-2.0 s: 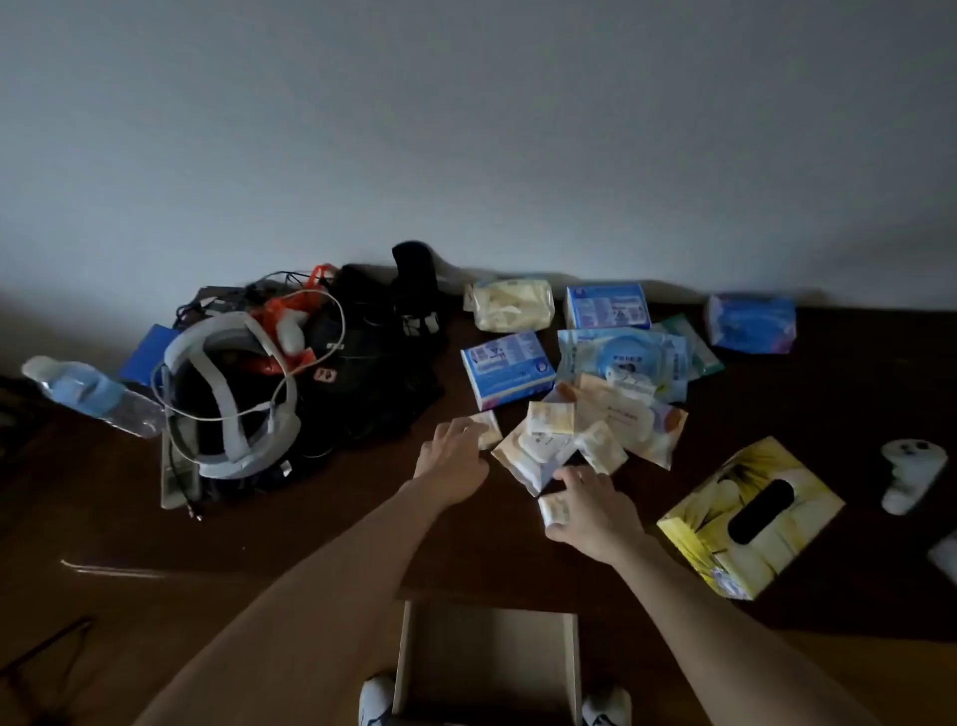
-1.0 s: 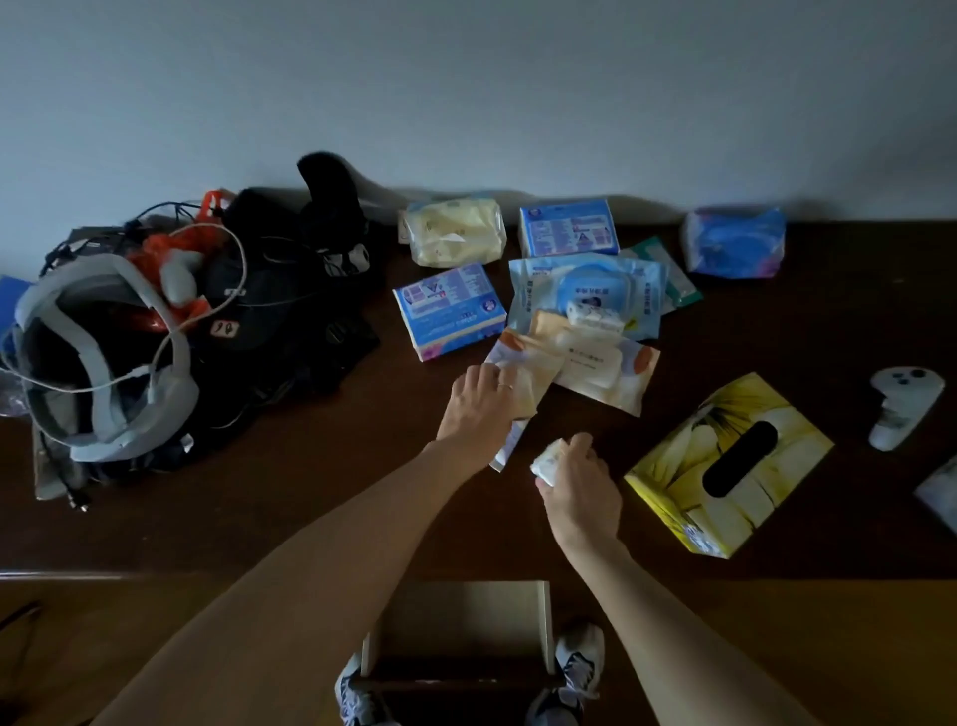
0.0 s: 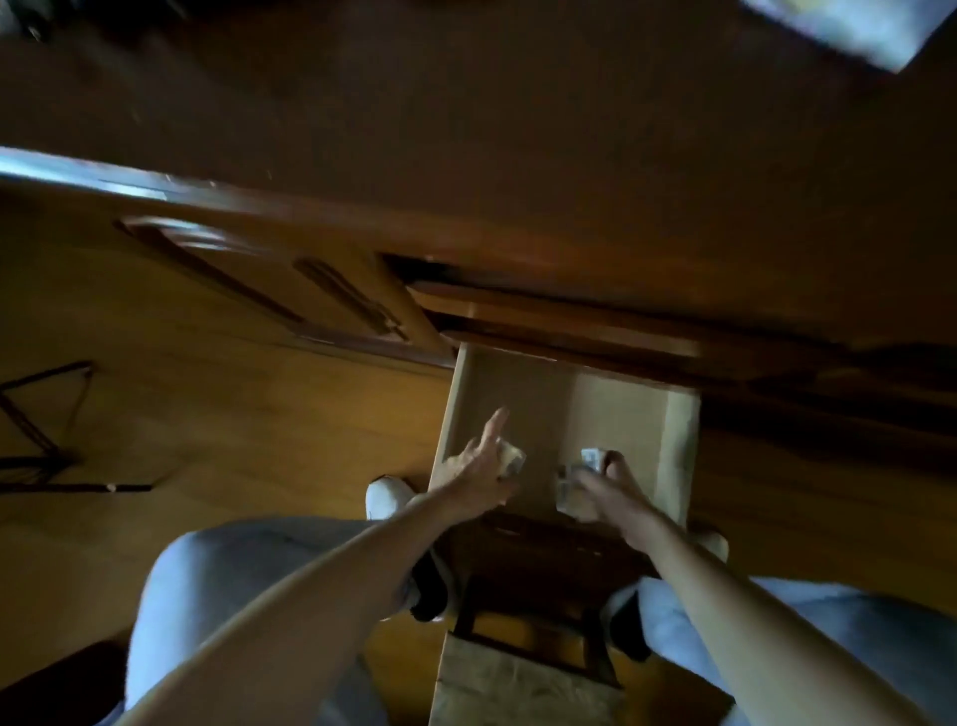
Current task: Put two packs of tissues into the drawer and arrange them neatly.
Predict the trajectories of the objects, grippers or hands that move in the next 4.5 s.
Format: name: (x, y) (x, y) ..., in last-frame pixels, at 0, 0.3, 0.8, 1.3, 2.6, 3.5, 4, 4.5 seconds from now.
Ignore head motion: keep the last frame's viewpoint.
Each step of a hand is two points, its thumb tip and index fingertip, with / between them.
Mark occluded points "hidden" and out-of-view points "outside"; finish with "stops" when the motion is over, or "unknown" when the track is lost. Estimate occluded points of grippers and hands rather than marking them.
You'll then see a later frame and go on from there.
small cream tissue pack: (508, 458) (517, 433) (516, 487) (501, 461) (460, 482) stops
small cream tissue pack: (579, 482) (567, 451) (582, 488) (542, 462) (549, 468) (547, 472) (485, 485) (483, 487)
left hand: (516, 481)/(502, 405) (522, 442)/(521, 421) (505, 464)/(519, 455) (505, 450)/(500, 441) (444, 449)/(445, 454) stops
right hand: (566, 463)/(585, 463) (555, 442)/(568, 422) (604, 469)/(573, 459) (530, 459)/(533, 428) (470, 477)/(476, 458) (541, 475)/(546, 446) (498, 476)/(501, 467) (495, 480)/(494, 466)

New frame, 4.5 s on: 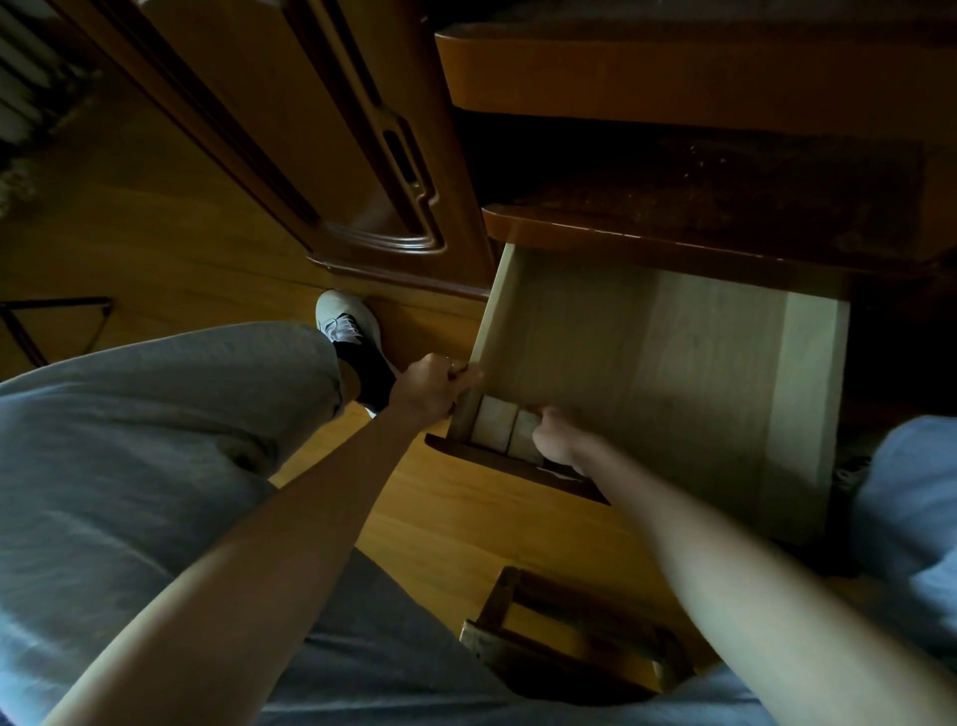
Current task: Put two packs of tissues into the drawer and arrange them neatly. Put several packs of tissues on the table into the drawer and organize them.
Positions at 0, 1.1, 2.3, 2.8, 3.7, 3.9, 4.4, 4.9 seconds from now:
white and orange wipes pack: outside outside outside outside outside outside (602, 285) (561, 339)
white and orange wipes pack: hidden hidden hidden outside hidden hidden (679, 343) (619, 388)
small cartoon-print tissue pack: hidden hidden hidden hidden hidden hidden (826, 356) (773, 447)

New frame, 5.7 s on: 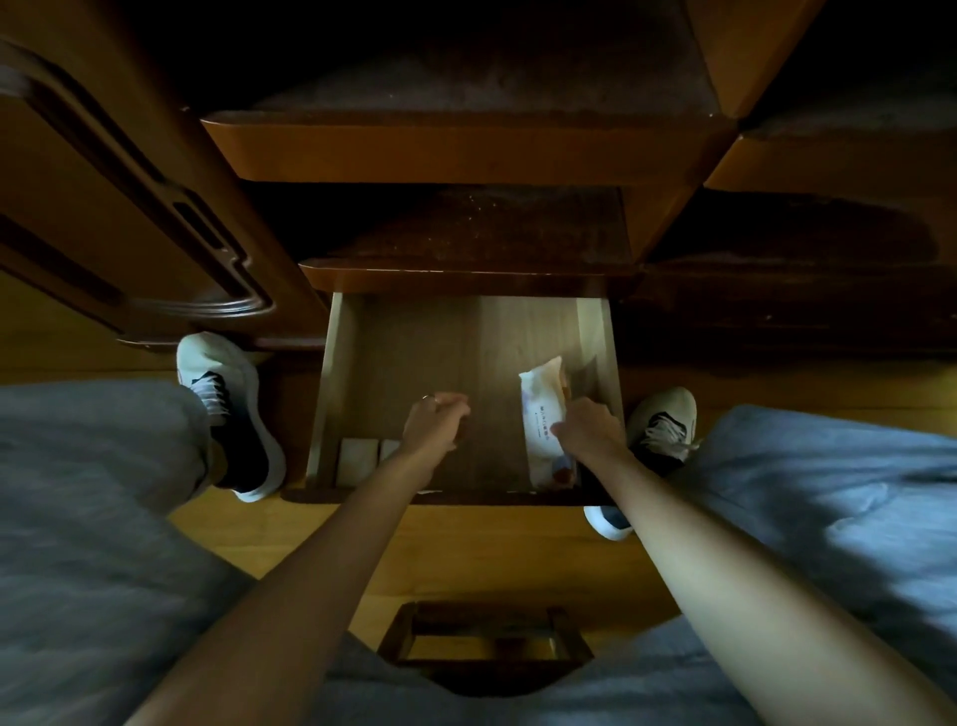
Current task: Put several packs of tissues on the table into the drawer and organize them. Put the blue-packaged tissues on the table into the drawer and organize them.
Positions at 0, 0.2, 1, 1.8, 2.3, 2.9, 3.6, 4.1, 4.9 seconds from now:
small cartoon-print tissue pack: hidden hidden (357, 446) (349, 460) stops
left hand: (463, 403)/(467, 396) (440, 396)/(441, 380) (318, 403)/(319, 433) (319, 398)/(323, 416) (317, 402)/(322, 420) (331, 292)/(332, 265) outside outside outside
right hand: (559, 425)/(571, 424) (564, 422)/(583, 379) (375, 437)/(378, 412) (380, 457)/(380, 455) (361, 452)/(370, 457) (507, 319)/(497, 305) outside outside outside

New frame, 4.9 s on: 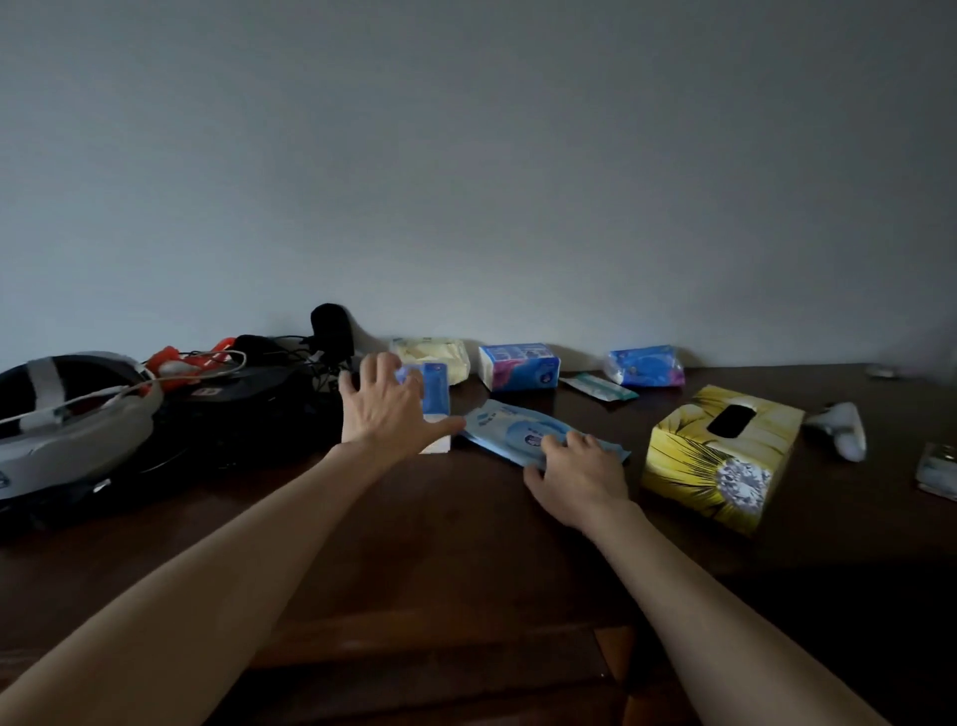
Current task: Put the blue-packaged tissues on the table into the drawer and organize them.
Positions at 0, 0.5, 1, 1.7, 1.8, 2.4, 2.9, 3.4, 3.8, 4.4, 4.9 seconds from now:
blue tissue pack: (419, 401) (425, 412) (418, 409) outside outside outside outside outside outside outside outside
light blue wet wipes pack: (538, 436) (537, 456) (550, 466) (591, 552) (613, 633) outside outside outside outside outside outside
left hand: (463, 419)/(414, 385) (452, 437)/(428, 404) (451, 424)/(432, 395) outside/(463, 626) outside outside outside outside outside outside outside
right hand: (527, 460)/(546, 446) (532, 488)/(542, 483) (515, 514)/(533, 494) (569, 710)/(581, 711) outside outside outside outside outside outside outside

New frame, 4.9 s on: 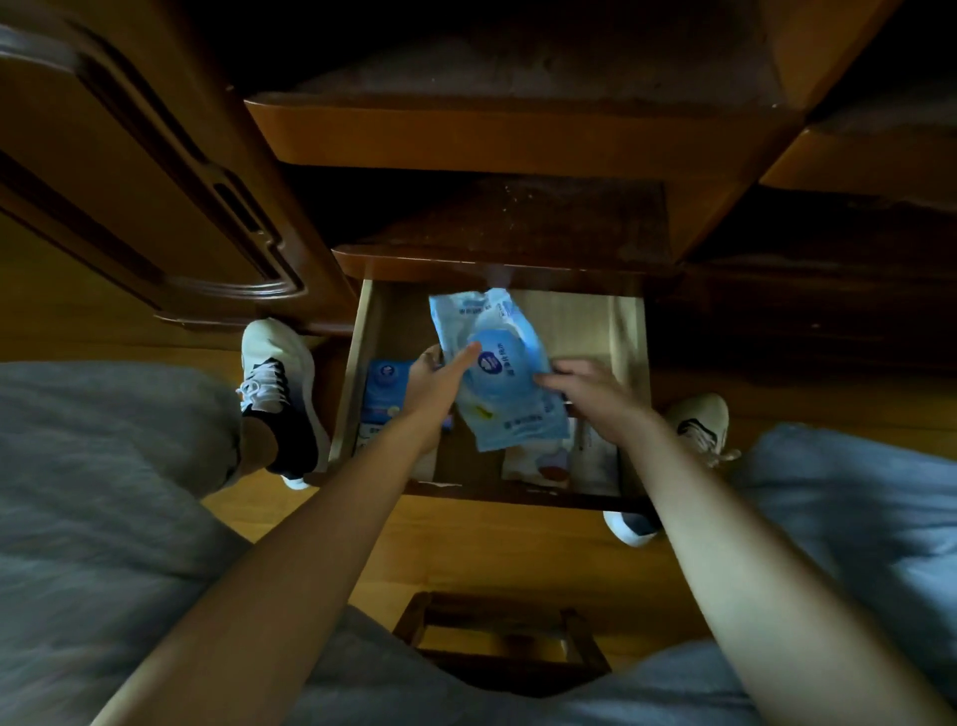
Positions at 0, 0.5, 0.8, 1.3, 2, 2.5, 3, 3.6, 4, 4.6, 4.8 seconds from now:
white and orange wipes pack: (595, 461) (593, 406) (554, 386) (673, 311) (626, 349) (537, 401) hidden hidden hidden hidden hidden
white and orange wipes pack: (541, 461) (540, 420) (526, 408) (635, 336) (600, 378) (544, 434) (535, 456) (550, 459) (553, 458) stops
light blue wet wipes pack: (499, 368) (444, 365) (449, 362) (511, 404) (550, 445) (527, 412) stops
left hand: (476, 347)/(467, 353) (418, 355)/(416, 355) (422, 352)/(420, 351) (502, 363)/(511, 360) (523, 432)/(530, 402) (476, 375)/(483, 361) (495, 428)/(500, 399) (504, 439)/(519, 412) (516, 435)/(529, 406) (418, 199)/(453, 186) outside
right hand: (531, 375)/(523, 380) (527, 430)/(592, 412) (517, 419)/(549, 407) (635, 350)/(671, 333) (603, 387)/(628, 359) (555, 433)/(540, 399) (551, 434)/(530, 415) (578, 432)/(574, 427) (589, 434)/(586, 428) (601, 263)/(577, 261) outside

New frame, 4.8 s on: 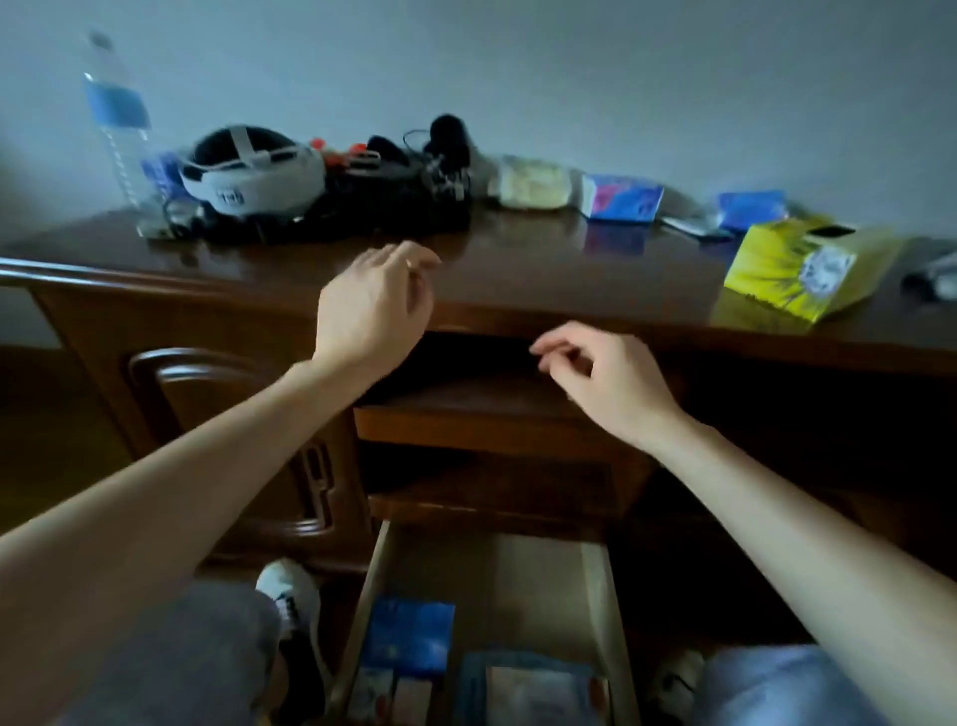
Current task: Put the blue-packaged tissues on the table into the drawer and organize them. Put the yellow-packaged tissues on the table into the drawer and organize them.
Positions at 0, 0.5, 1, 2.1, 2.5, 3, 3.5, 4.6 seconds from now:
pale yellow tissue pack: (532, 184) (532, 184) (532, 184) (533, 189) (537, 220) (542, 295) (458, 584) (453, 607)
thin green and white wipes packet: (695, 228) (695, 228) (695, 228) (689, 217) (668, 236) (623, 244) (525, 567) (538, 694)
left hand: (418, 282)/(433, 261) (440, 246)/(432, 259) (513, 221)/(507, 228) (528, 211)/(520, 207) (521, 223)/(519, 200) (542, 283)/(542, 259) (450, 556)/(458, 554) (454, 567)/(461, 557)
right hand: (551, 355)/(535, 347) (544, 259)/(562, 283) (628, 214)/(642, 212) (650, 229)/(665, 234) (627, 249)/(644, 247) (622, 269)/(616, 255) (533, 583)/(526, 555) (493, 584)/(493, 601)

